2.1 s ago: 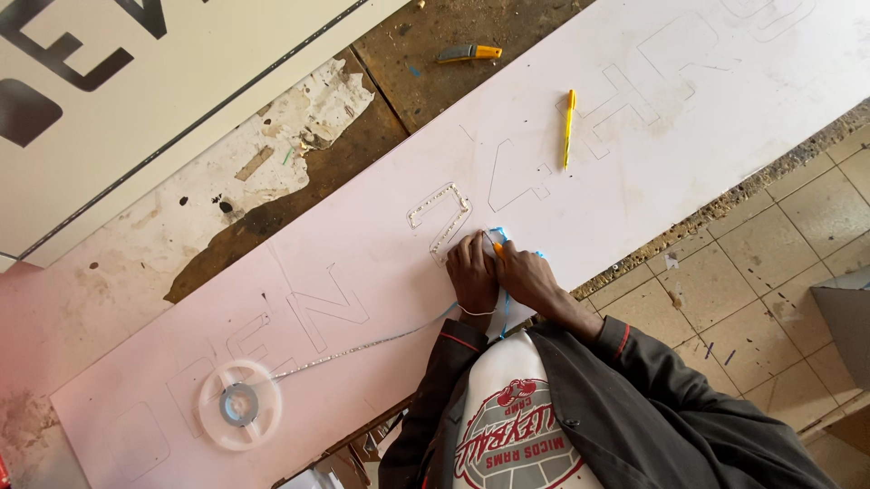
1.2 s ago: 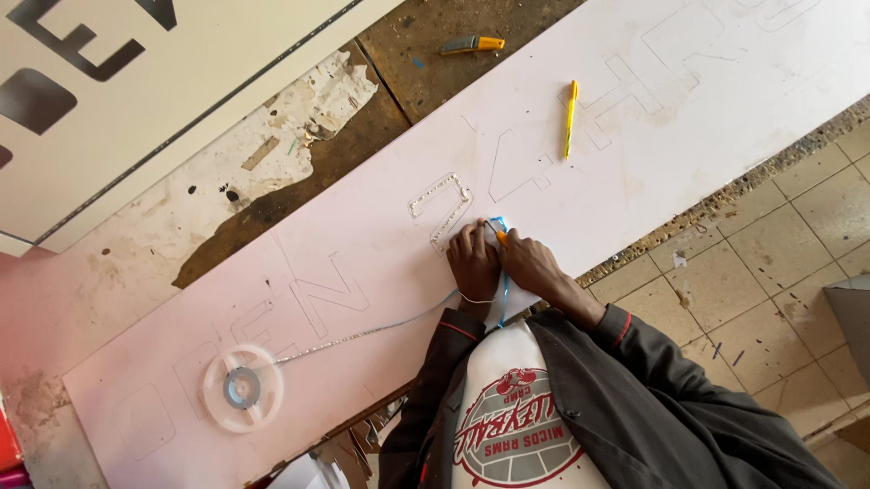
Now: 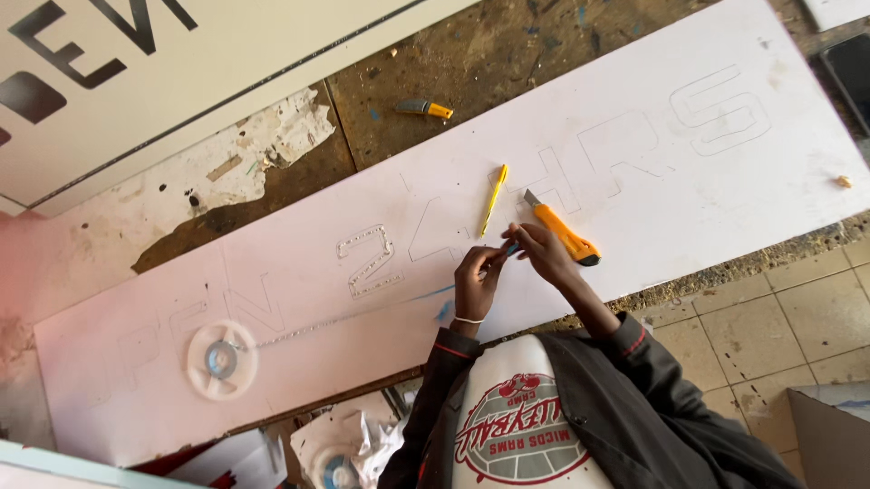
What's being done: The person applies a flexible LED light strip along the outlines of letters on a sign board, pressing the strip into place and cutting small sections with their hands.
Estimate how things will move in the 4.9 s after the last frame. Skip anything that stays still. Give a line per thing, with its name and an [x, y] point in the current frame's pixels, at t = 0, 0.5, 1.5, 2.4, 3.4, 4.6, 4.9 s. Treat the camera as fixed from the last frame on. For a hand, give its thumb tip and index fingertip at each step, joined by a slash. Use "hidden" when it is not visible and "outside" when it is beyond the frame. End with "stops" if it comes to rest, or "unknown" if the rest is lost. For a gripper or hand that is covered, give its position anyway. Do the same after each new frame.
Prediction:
flexible white LED strip: [432, 293] [477, 258] [447, 261] [420, 229] [419, 232] stops
left hand: [500, 253]/[503, 250] [476, 277]/[475, 275] [449, 262]/[453, 264] [412, 245]/[411, 249] [412, 250]/[409, 257] [405, 259]/[403, 267] [394, 288]/[395, 294]
right hand: [511, 222]/[509, 231] [491, 227]/[491, 230] [453, 246]/[454, 242] [428, 209]/[434, 207] [434, 206]/[434, 201] [436, 276]/[408, 255] [430, 267]/[408, 256]

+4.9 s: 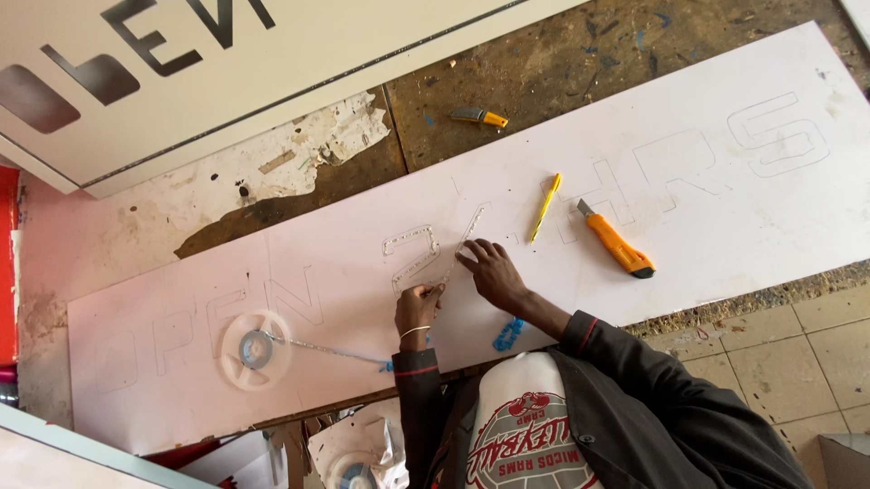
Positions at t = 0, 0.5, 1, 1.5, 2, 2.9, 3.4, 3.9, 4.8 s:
white plastic LED strip reel: [256, 349] [256, 349] [286, 343] [273, 345] [203, 340] [259, 310] [322, 225] stops
flexible white LED strip: [466, 238] [452, 273] [469, 257] [468, 265] [463, 270] [473, 266] [466, 265] [456, 253] [457, 251]
long blue backing tape: [386, 365] [445, 324] [405, 306] [393, 294] [392, 290] [430, 308] [460, 306] [466, 299] [466, 288]
left hand: [442, 287]/[442, 295] [447, 342]/[445, 334] [333, 340]/[284, 325] [293, 363]/[279, 333] [215, 311]/[196, 302] [303, 292]/[298, 285] [465, 255]/[458, 265] [456, 258]/[459, 264] [454, 258]/[458, 265]
right hand: [478, 270]/[457, 257] [448, 284]/[442, 293] [488, 255]/[486, 263] [485, 270]/[479, 282] [466, 280]/[460, 289] [487, 279]/[475, 282] [468, 293]/[459, 286] [485, 291]/[479, 277] [481, 282]/[476, 289]

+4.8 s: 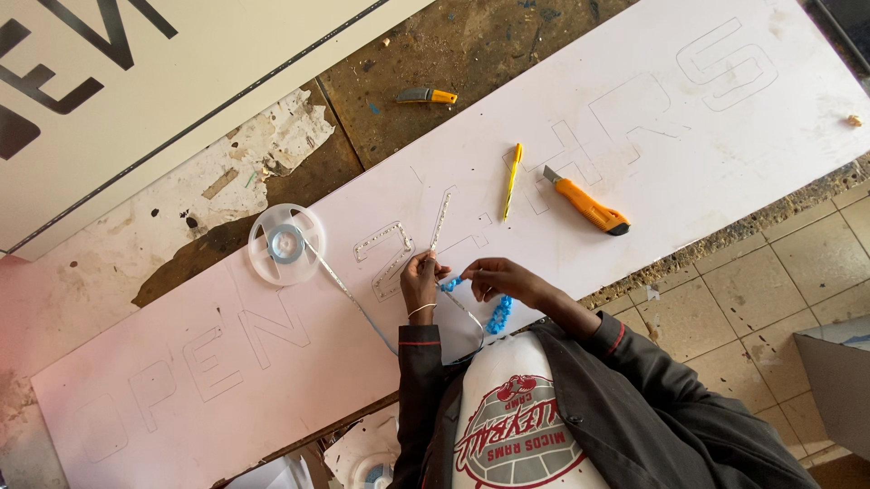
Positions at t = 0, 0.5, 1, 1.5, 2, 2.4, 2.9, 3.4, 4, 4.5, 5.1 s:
flexible white LED strip: [435, 244] [457, 220] [465, 255] [464, 238] [470, 217] [471, 216] [471, 218] [471, 218] [471, 216] [453, 189] [447, 184]
long blue backing tape: [451, 284] [439, 270] [424, 288] [409, 305] [414, 289] hidden hidden hidden hidden hidden hidden
left hand: [433, 252]/[438, 258] [439, 234]/[447, 236] [453, 256]/[446, 258] [446, 217]/[437, 218] [460, 191]/[453, 189] [459, 191]/[455, 191] [460, 190]/[456, 189] [459, 191]/[457, 189] [461, 187]/[460, 182] [452, 176]/[448, 167] [439, 176]/[442, 172]
right hand: [465, 274]/[461, 280] [489, 211]/[483, 212] [497, 237]/[489, 241] [482, 260]/[476, 264] [484, 243]/[479, 259] [488, 246]/[481, 256] [488, 246]/[483, 256] [485, 251]/[500, 273] [486, 255]/[486, 249] [454, 198]/[460, 193] [449, 189]/[456, 184]

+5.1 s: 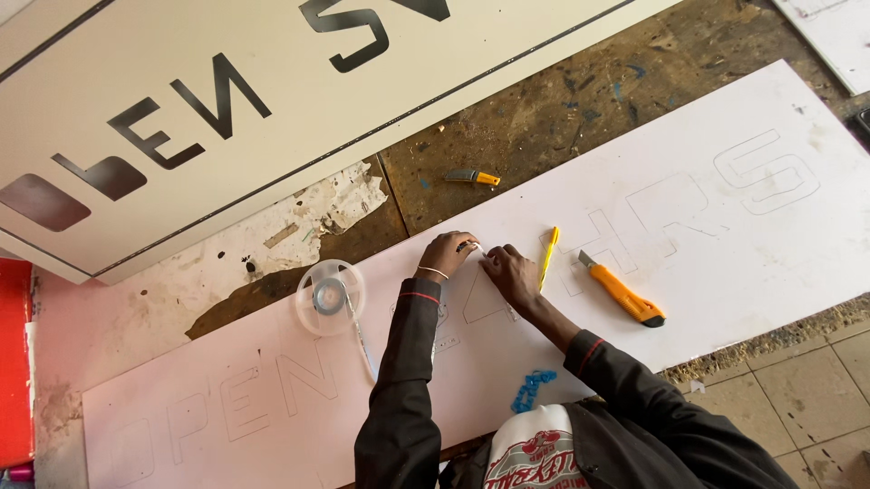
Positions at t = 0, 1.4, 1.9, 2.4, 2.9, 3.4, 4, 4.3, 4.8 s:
flexible white LED strip: [481, 254] [455, 277] [473, 289] [477, 282] [473, 285] [469, 291] stops
long blue backing tape: hidden [342, 418] [371, 403] stops
left hand: [474, 245]/[478, 242] [419, 321]/[401, 310] [450, 290]/[447, 289] [465, 304]/[464, 303] [456, 316]/[457, 316] [453, 323]/[454, 320] [461, 329]/[459, 319] [449, 327]/[451, 318] [456, 332]/[455, 328]

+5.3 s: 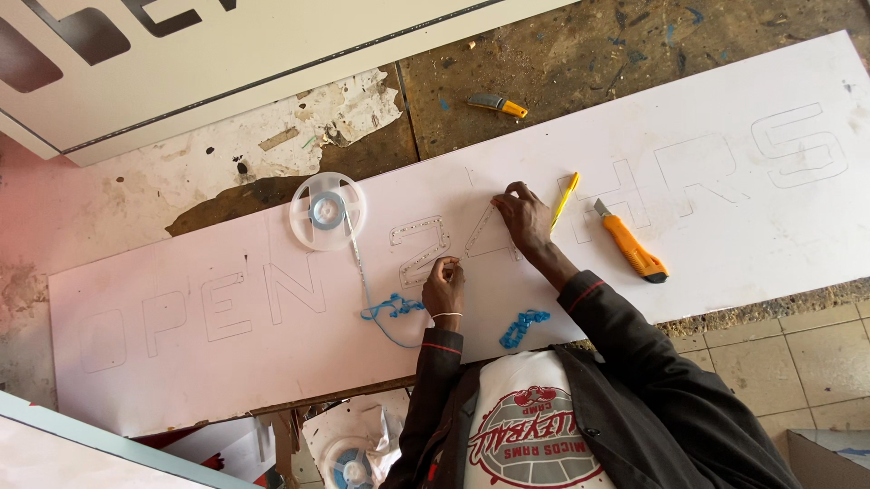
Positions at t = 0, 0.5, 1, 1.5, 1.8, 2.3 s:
flexible white LED strip: [477, 231] [476, 231] [468, 250] [472, 242] [469, 254] [470, 257]
long blue backing tape: [394, 307] [394, 307] [400, 317] [429, 319] stops
left hand: [458, 267]/[459, 264] [460, 268]/[461, 266] [455, 326]/[445, 345] [460, 248]/[462, 250] [469, 246]/[470, 249] [469, 257]/[464, 251]
right hand: [492, 201]/[495, 201] [466, 263]/[467, 243] [459, 271]/[455, 281] [454, 271]/[449, 282] [455, 278]/[460, 281] [457, 287]/[465, 289]

